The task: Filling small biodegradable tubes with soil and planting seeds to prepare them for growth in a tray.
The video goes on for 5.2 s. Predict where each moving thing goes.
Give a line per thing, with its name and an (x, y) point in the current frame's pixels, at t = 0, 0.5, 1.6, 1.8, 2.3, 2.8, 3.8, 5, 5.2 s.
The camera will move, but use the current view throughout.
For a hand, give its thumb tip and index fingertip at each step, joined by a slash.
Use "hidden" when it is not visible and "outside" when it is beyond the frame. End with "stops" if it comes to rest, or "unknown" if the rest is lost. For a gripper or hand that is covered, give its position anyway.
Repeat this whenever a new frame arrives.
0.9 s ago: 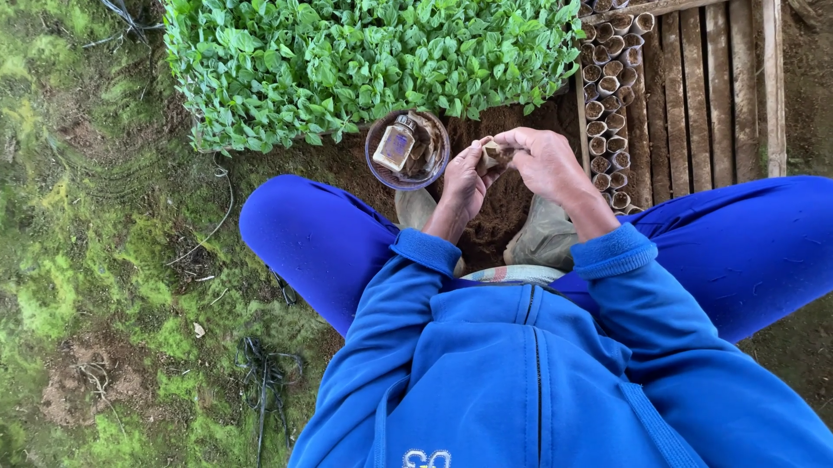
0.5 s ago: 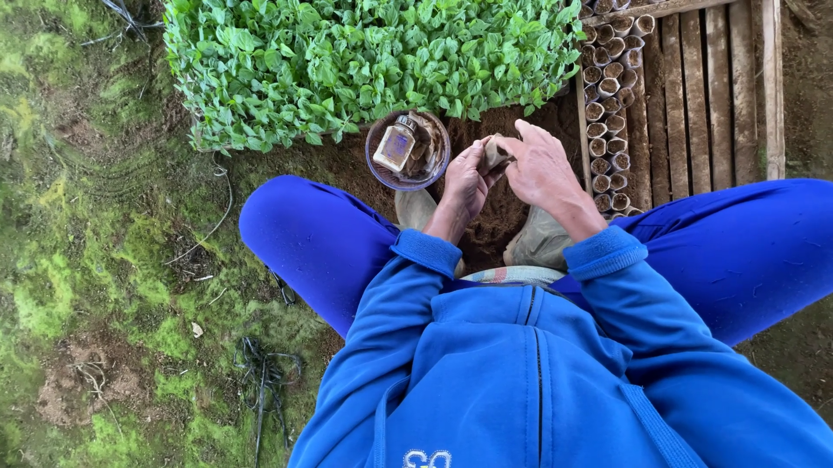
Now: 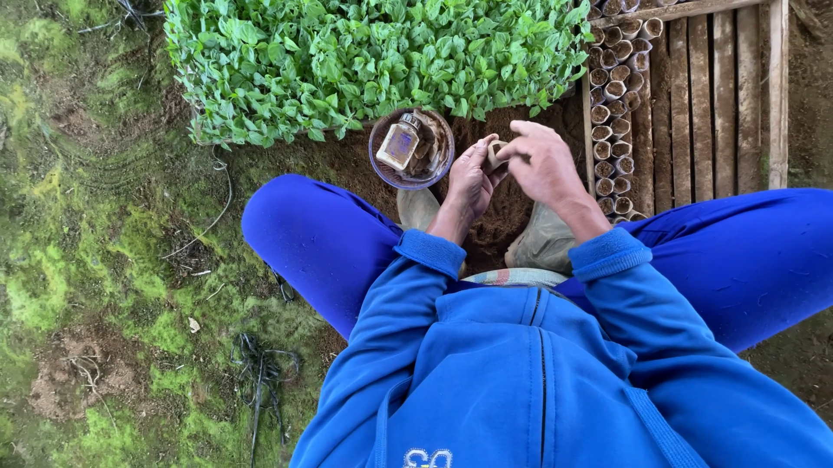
small tan biodegradable tube: (496, 155) (494, 149) (501, 141) stops
left hand: (481, 138)/(492, 135) (473, 135)/(487, 130) (484, 123)/(497, 120) (487, 122)/(500, 122) stops
right hand: (516, 159)/(502, 156) (488, 247)/(486, 217) (538, 147)/(531, 129) (527, 148)/(518, 124) (519, 158)/(492, 128) (523, 173)/(501, 150) (524, 165)/(506, 134) (510, 163)/(514, 146) (507, 168)/(507, 150)

